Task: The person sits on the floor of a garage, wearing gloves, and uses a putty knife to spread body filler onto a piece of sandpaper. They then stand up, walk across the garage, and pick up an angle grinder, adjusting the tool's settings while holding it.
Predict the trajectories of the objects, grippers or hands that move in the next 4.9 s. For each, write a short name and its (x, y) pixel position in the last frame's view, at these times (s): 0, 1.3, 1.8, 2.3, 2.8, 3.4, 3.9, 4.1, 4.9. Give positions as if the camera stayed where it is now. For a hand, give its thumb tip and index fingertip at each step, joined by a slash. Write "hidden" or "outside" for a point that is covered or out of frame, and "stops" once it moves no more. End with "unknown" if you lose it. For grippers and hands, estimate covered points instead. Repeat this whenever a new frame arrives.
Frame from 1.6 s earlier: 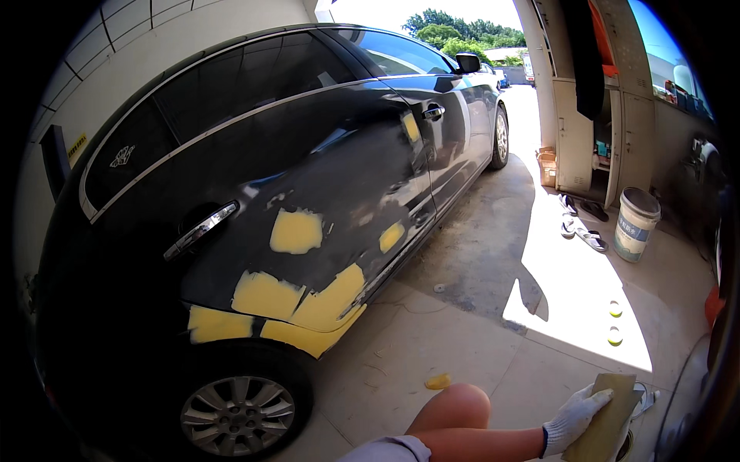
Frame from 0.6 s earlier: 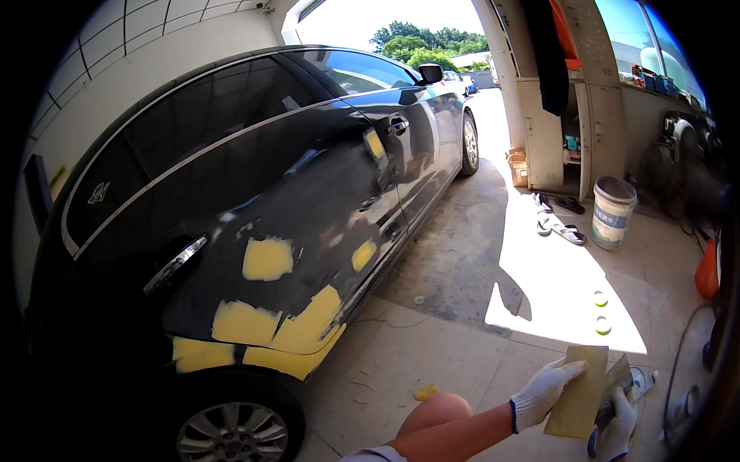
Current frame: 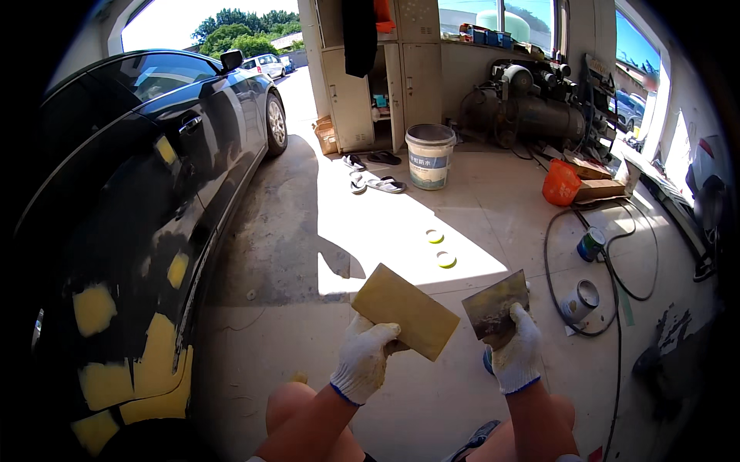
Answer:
yellow rectangular filler spreader: (405, 312) (399, 302) (410, 313) (422, 316) (419, 322) (416, 345) (415, 348) (412, 332) (413, 316)
dark metal putty knife: (497, 306) (469, 331) (490, 313) (497, 311) (478, 325) (489, 338) (475, 349) (450, 389) (519, 310)
left hand: (395, 325)/(397, 300) (390, 322)/(390, 295) (388, 323)/(404, 302) (398, 328)/(413, 308) (410, 344)/(413, 321) (409, 346)/(406, 354) (413, 349)/(408, 361) (410, 340)/(410, 347) (394, 305)/(408, 304)
right hand: (514, 307)/(504, 297) (483, 333)/(475, 321) (501, 321)/(489, 322) (505, 319)/(494, 315) (488, 331)/(480, 316) (500, 321)/(486, 316) (474, 341)/(463, 339) (459, 371)/(446, 363) (531, 313)/(524, 307)

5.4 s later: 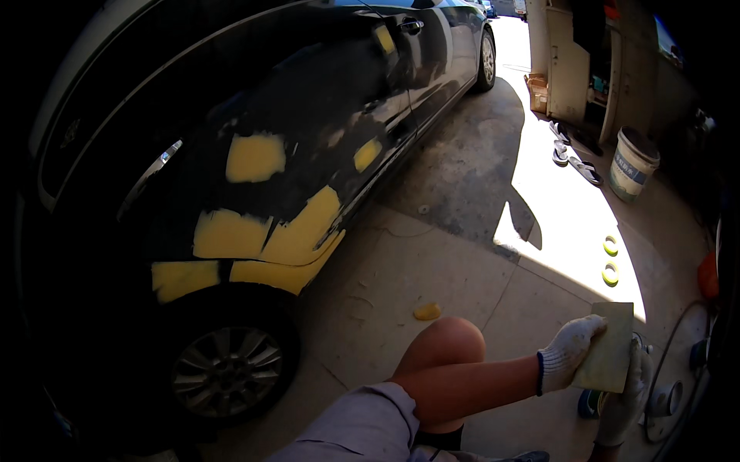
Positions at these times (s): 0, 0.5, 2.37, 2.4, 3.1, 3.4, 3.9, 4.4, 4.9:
yellow rectangular filler spreader: (605, 346) (613, 347) (594, 357) (595, 355) (593, 354) (593, 352) (605, 303) (611, 316) (605, 343)
dark metal putty knife: hidden hidden (607, 395) (612, 390) (618, 350) (618, 346) (644, 353) (649, 356) (637, 358)
left hand: (603, 317)/(611, 330) (605, 316)/(615, 329) (609, 334)/(610, 334) (609, 331)/(609, 330) (591, 330)/(595, 338) (592, 328)/(595, 335) (599, 324)/(606, 303) (600, 337)/(609, 316) (598, 366)/(612, 350)
right hand: (624, 371)/(634, 348) (627, 366)/(639, 346) (619, 365)/(600, 382) (625, 362)/(607, 375) (612, 363)/(627, 337) (608, 369)/(619, 345) (645, 371)/(642, 361) (651, 369)/(651, 359) (638, 371)/(637, 357)

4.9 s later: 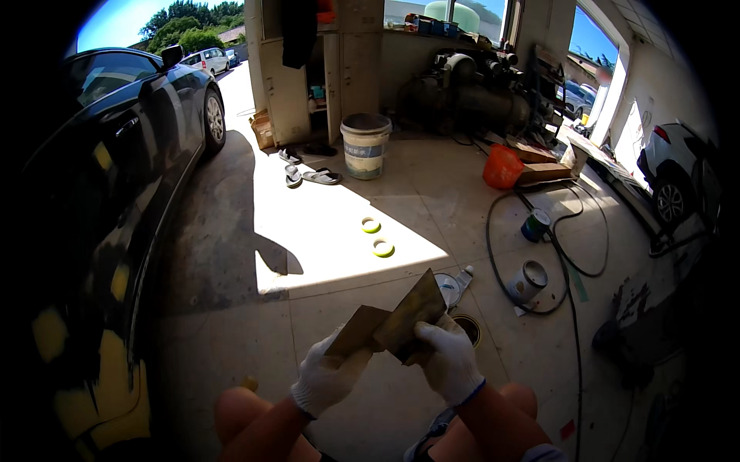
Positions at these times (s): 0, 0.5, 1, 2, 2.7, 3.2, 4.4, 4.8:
yellow rectangular filler spreader: (360, 330) (349, 313) (355, 339) (338, 340) (341, 320) (366, 324) (340, 350) (366, 366)
dark metal putty knife: (412, 315) (430, 308) (432, 306) (412, 332) (421, 307) (406, 326) (417, 324) (385, 340)
left hand: (369, 352)/(374, 330) (350, 339)/(355, 318) (349, 339)/(359, 329) (337, 339)/(340, 341) (320, 325)/(330, 313) (355, 340)/(356, 318) (343, 341)/(347, 343) (367, 363)/(371, 360)
right hand: (423, 324)/(413, 314) (442, 318)/(433, 299) (446, 307)/(432, 293) (416, 326)/(403, 324) (423, 325)/(415, 309) (401, 340)/(405, 314) (423, 327)/(413, 319) (401, 345)/(395, 334)

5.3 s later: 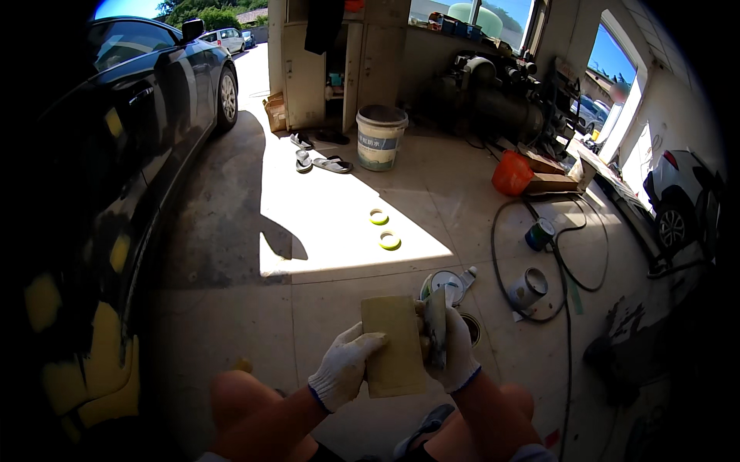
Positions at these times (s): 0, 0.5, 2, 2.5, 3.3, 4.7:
yellow rectangular filler spreader: (393, 345) (363, 320) (360, 310) (350, 308) (345, 300) (401, 338)
dark metal putty knife: (436, 325) (377, 394) (442, 301) (418, 309) (432, 308) (442, 308)
left hand: (381, 333)/(389, 324) (350, 307)/(361, 303) (348, 307)/(354, 300) (336, 305)/(345, 302) (342, 310)/(349, 302) (403, 346)/(403, 312)
right hand: (440, 304)/(410, 306) (374, 356)/(364, 353) (456, 301)/(449, 287) (426, 321)/(423, 305) (449, 302)/(439, 293) (452, 310)/(438, 297)

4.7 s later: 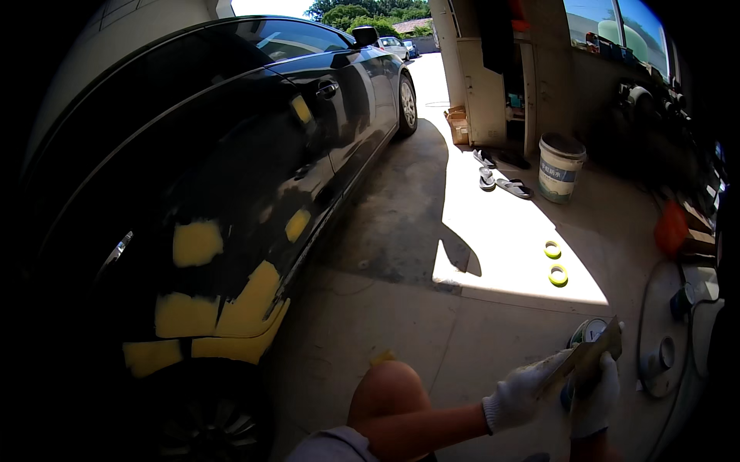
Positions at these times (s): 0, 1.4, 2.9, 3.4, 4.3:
yellow rectangular filler spreader: (563, 370) (575, 358) (557, 361) (531, 404) (589, 365)
dark metal putty knife: (599, 352) (600, 356) (568, 373) (580, 372) (597, 371)
left hand: (562, 378)/(573, 346) (568, 373)/(573, 346) (530, 385)/(552, 378) (511, 369)/(536, 351) (503, 403)/(518, 383)
right hand: (606, 357)/(598, 341) (611, 352)/(595, 341) (571, 361)/(559, 348) (536, 401)/(536, 400) (536, 370)/(543, 351)

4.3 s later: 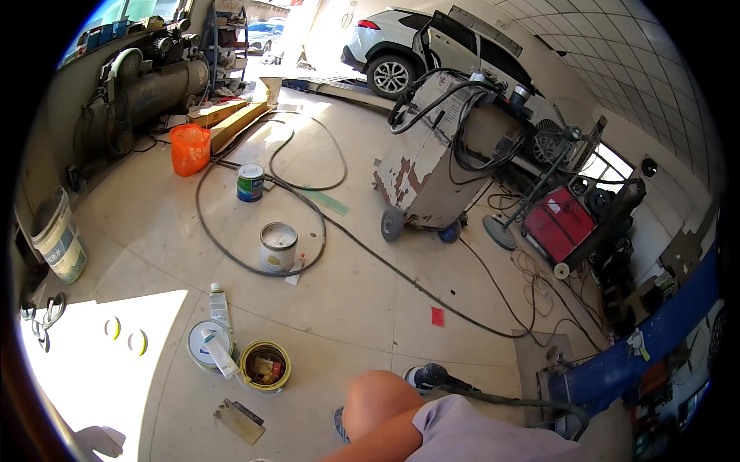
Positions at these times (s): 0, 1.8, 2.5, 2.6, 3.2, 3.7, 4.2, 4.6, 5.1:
left hand: outside (325, 249)/(321, 261) (491, 208)/(481, 219) (494, 211)/(483, 220) (519, 209)/(511, 215) (517, 199)/(511, 205) (506, 216)/(503, 220) (506, 221)/(503, 225) (501, 212)/(496, 216)
right hand: outside (544, 404)/(531, 420) (552, 342)/(545, 354) (560, 352)/(555, 359) (570, 223)/(568, 230) (532, 201)/(530, 207) (502, 216)/(503, 219) (496, 228)/(495, 227) (502, 216)/(502, 216)

